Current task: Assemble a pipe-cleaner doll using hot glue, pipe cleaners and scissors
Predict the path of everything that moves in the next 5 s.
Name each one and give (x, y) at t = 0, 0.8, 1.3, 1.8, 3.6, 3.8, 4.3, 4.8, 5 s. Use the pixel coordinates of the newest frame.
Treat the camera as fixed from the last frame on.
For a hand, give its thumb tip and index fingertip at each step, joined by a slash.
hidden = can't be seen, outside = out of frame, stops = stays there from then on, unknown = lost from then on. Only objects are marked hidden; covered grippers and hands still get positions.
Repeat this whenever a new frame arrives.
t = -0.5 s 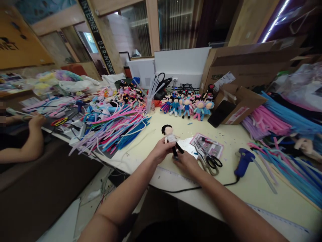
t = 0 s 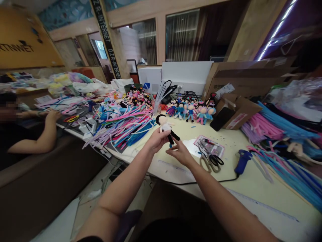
black-haired doll with white shirt and black trousers: (167, 128) (50, 85) (145, 109) (179, 127) (187, 131) (186, 130) (184, 130) (186, 133) (186, 135)
left hand: (172, 131)/(169, 128) (66, 89)/(63, 82) (148, 112)/(147, 109) (182, 130)/(182, 129) (192, 134)/(189, 133) (191, 133)/(189, 131) (190, 135)/(189, 130) (190, 137)/(190, 133) (190, 138)/(189, 136)
right hand: (168, 151)/(169, 139) (229, 184)/(231, 193) outside unknown

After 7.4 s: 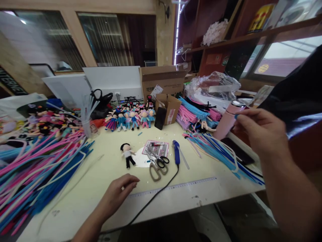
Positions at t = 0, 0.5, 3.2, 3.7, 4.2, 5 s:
small round blue piece: (236, 116) (200, 41) hidden hidden hidden hidden
left hand: (135, 183)/(137, 184) (121, 167)/(123, 167) (36, 193)/(42, 188) (43, 184)/(44, 183) (68, 175)/(66, 178) (143, 206)/(144, 206)
right hand: (243, 113)/(246, 110) (202, 45)/(204, 33) unknown

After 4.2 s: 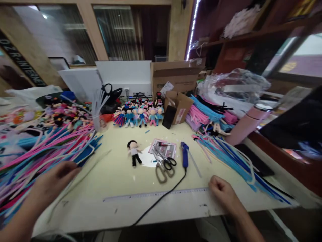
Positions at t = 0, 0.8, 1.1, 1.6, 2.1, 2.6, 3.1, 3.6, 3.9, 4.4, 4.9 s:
black-haired doll with white shirt and black trousers: (134, 152) (134, 152) (134, 152) (136, 155) (138, 155) (139, 156) (139, 148) (141, 150) (136, 147) (136, 146) (130, 140)
blue hot glue gun: (185, 153) (185, 153) (185, 153) (185, 153) (185, 153) (185, 153) (185, 153) (185, 153) (185, 153) (188, 150) (163, 138)
short black pipe cleaner: hidden (156, 208) (161, 189) (142, 190) stops
left hand: (78, 168)/(77, 170) (150, 211)/(150, 211) (127, 159)/(127, 161) (133, 152)/(131, 155) (135, 156)/(132, 158) (141, 156)/(144, 152) (135, 143)/(142, 143) (143, 156)/(147, 147) (140, 151)/(142, 142) (139, 152)/(141, 143) (137, 141)/(136, 137)
right hand: (208, 183)/(218, 190) (158, 211)/(152, 209) (158, 190)/(156, 191) (143, 165)/(143, 162) (140, 161)/(142, 160) (144, 162)/(141, 162) (160, 148)/(160, 156) (147, 157)/(147, 156) (173, 164)/(175, 168) (182, 153)/(185, 155) (161, 141)/(159, 144)

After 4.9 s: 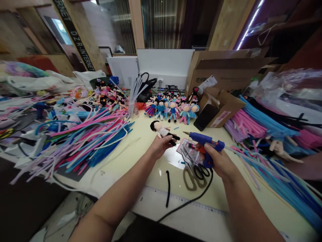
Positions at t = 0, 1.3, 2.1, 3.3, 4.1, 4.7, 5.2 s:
blue hot glue gun: (207, 142) (203, 150) stops
left hand: (174, 136)/(170, 130) (173, 143)/(171, 136) stops
right hand: (204, 144)/(198, 146) (200, 150)/(197, 157) (198, 150)/(197, 158) stops

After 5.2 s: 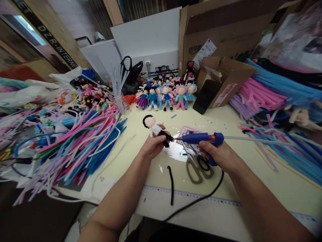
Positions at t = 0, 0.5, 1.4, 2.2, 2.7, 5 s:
blue hot glue gun: (204, 140) (203, 140) (203, 140) (203, 140) (202, 140) (238, 153)

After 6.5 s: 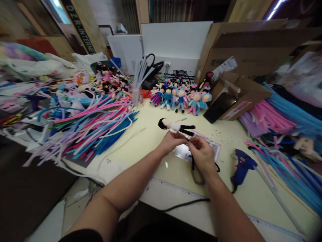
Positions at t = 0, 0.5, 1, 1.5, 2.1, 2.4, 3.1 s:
black-haired doll with white shirt and black trousers: (175, 127) (181, 131) (188, 138) (186, 136) (180, 129) (178, 128) (181, 129)
short black pipe cleaner: (192, 156) (195, 160) (198, 163) (200, 161) (214, 153) (209, 155) (202, 158)
left hand: (188, 142)/(187, 140) (184, 142)/(185, 143) (189, 148)/(188, 132) (191, 147)/(191, 132) (182, 133)/(186, 129) (182, 135)/(185, 128) (185, 134)/(188, 133)
right hand: (188, 143)/(189, 141) (189, 144)/(188, 142) (192, 147)/(188, 146) (193, 145)/(189, 143) (210, 139)/(208, 139) (204, 140)/(202, 138) (196, 146)/(195, 145)

